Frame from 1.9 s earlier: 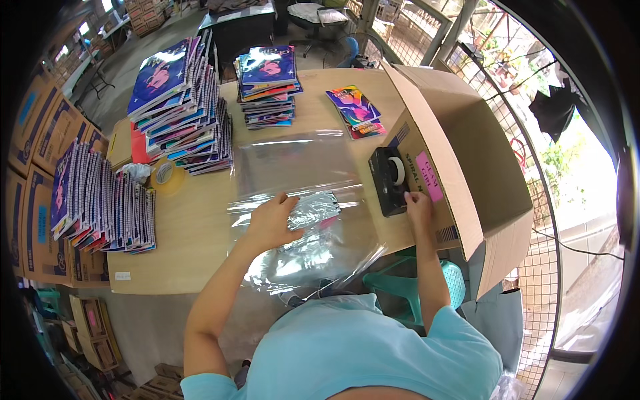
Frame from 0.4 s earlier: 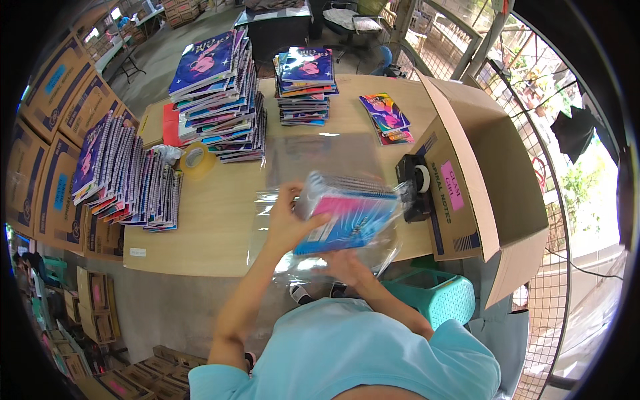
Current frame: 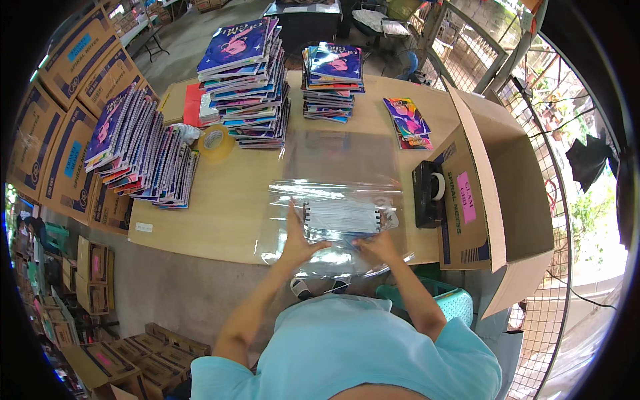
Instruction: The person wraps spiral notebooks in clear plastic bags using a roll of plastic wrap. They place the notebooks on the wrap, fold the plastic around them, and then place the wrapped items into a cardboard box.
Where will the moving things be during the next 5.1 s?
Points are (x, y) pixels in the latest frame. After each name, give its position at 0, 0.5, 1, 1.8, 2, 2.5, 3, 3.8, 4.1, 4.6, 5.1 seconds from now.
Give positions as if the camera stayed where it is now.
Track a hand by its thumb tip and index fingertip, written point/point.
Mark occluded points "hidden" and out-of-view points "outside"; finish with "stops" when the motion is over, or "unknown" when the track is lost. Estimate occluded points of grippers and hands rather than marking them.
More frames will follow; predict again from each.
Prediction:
left hand: (327, 242)/(296, 200) (299, 221)/(301, 175) (339, 237)/(301, 208) (344, 250)/(340, 235) (346, 232)/(336, 211) (326, 265)/(332, 226) (308, 263)/(340, 223) (303, 261)/(345, 232) (301, 263)/(344, 234) (318, 260)/(338, 225) (312, 258)/(336, 224)
right hand: (353, 244)/(373, 206) (398, 233)/(401, 198) (360, 243)/(387, 191) (377, 251)/(374, 205) (364, 239)/(367, 219) (398, 231)/(384, 222) (392, 203)/(387, 206) (342, 225)/(345, 222) (340, 222)/(340, 217) (333, 208)/(349, 151) (440, 204)/(444, 212)

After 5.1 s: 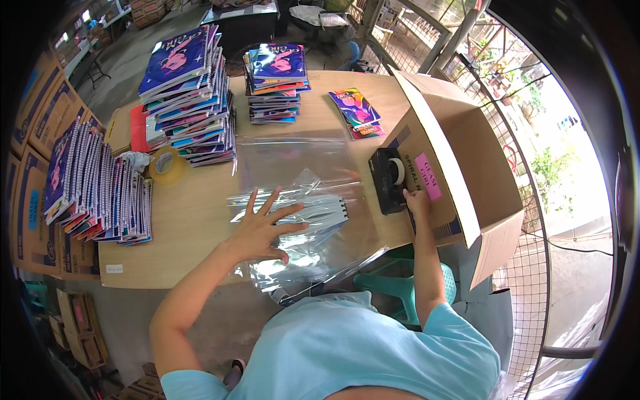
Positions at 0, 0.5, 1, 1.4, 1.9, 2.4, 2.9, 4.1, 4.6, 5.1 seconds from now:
plastic-wrapped bundle of spiral notebooks: (312, 215) (314, 219) (308, 219) (314, 212) (309, 219) (309, 228) (320, 212) (319, 220) (311, 215) (314, 212)
left hand: (288, 267)/(306, 228) (287, 266)/(303, 228) (291, 255)/(307, 222) (325, 229)/(325, 228) (316, 229)/(311, 208) (307, 219)/(281, 194) (315, 211)/(301, 216) (302, 220)/(299, 217) (304, 233)/(301, 200) (303, 231)/(301, 197)
right hand: (403, 189)/(408, 195) (398, 213)/(396, 210) (300, 204)/(298, 150) (324, 228)/(326, 193) (326, 235)/(330, 205) (334, 213)/(340, 203) (341, 191)/(346, 190) (324, 242)/(319, 234) (388, 207)/(388, 201) (402, 190)/(403, 195)

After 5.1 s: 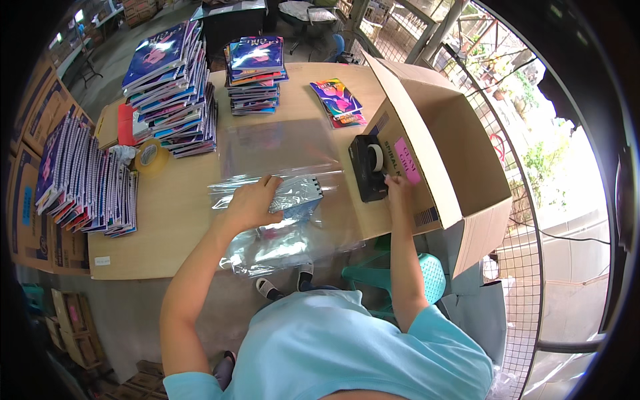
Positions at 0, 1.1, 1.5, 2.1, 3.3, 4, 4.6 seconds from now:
plastic-wrapped bundle of spiral notebooks: (290, 197) (290, 216) (331, 177) (467, 150) hidden hidden hidden
clear plastic sheet: hidden hidden hidden hidden (282, 222) (283, 195) (284, 187)
left hand: (279, 215)/(277, 181) (295, 257)/(301, 231) (269, 243)/(261, 210) (258, 256)/(262, 215) (277, 258)/(269, 234) (260, 150)/(261, 143) (276, 147)/(266, 129)
right hand: (387, 179)/(388, 184) (321, 215)/(308, 224) (380, 233)/(426, 170) (468, 153)/(478, 130) (345, 261)/(340, 222) (311, 279)/(298, 250) (316, 283)/(301, 253)

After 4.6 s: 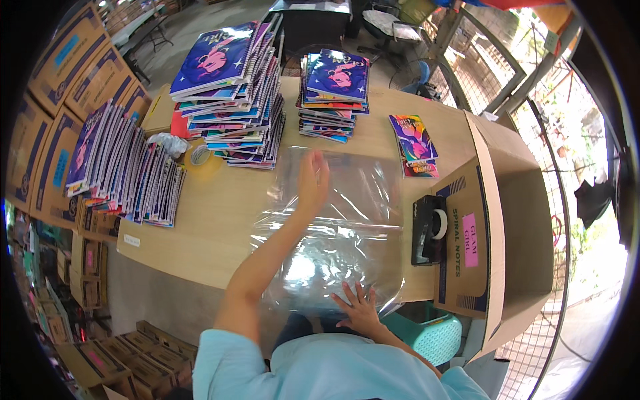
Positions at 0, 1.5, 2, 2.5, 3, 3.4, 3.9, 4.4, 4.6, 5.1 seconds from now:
stack of Glam Girl spiral notebooks: (337, 78) (346, 74) (362, 77) (358, 79) (361, 81) (360, 82) (363, 70) (357, 197) (344, 224) (369, 231)
clear plastic sheet: (335, 235) (332, 202) stops
left hand: (336, 189)/(330, 166) (327, 88)/(305, 91) (347, 70)/(335, 77) (346, 76)/(335, 80) (351, 57)/(338, 65) (345, 78)/(318, 76) (358, 89)/(342, 78) (363, 222)/(368, 183) (360, 252)/(374, 219) (361, 260)/(329, 203)
right hand: (338, 326)/(333, 296) (346, 86)/(345, 87) (375, 82)/(372, 85) (368, 78)/(364, 85) (366, 80)/(361, 87) (370, 80)/(365, 87) (373, 92)/(370, 94) (277, 242)/(276, 224) (281, 268)/(281, 246) (343, 242)/(352, 217)

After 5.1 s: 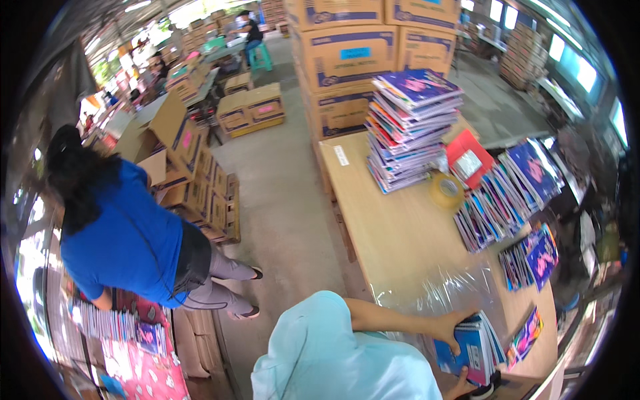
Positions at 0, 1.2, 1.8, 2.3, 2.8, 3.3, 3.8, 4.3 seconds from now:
stack of Glam Girl spiral notebooks: (470, 348) (431, 350) (440, 344) (439, 334) (440, 333) (449, 326) stops
clear plastic sheet: (440, 310) (440, 310) (440, 310) (440, 310) (451, 324) (448, 321) (447, 330) (450, 333)
left hand: (454, 356)/(478, 310) (434, 344)/(453, 317) (431, 331)/(426, 330) (427, 324)/(421, 327) (397, 339)/(405, 331) (404, 328)/(409, 323) (404, 327)/(405, 323) (414, 322)/(419, 320)
right hand: (450, 336)/(467, 331) (435, 364)/(445, 364) (468, 325)/(468, 332) (459, 309)/(460, 316) (457, 309)/(462, 317) (430, 333)/(451, 326) (415, 386)/(426, 379) (378, 354)/(392, 347)

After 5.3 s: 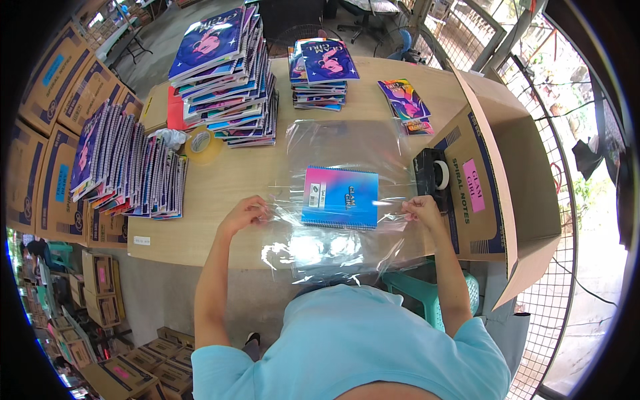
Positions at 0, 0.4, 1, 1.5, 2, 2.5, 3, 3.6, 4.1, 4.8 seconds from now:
left hand: (266, 216)/(267, 211) (338, 252)/(336, 229) (348, 246)/(351, 215) (349, 251)/(351, 220) (350, 240)/(345, 213) (361, 244)/(356, 214) (362, 238)/(351, 206) (361, 232)/(345, 201) (329, 234)/(340, 210) (325, 229)/(328, 204)
right hand: (403, 204)/(405, 208) (407, 202)/(409, 209) (331, 163)/(340, 170) (348, 140)/(347, 129) (347, 142)/(344, 138) (352, 201)/(343, 195) (350, 201)/(349, 199) (342, 212)/(341, 208) (336, 232)/(337, 210) (338, 232)/(336, 208)

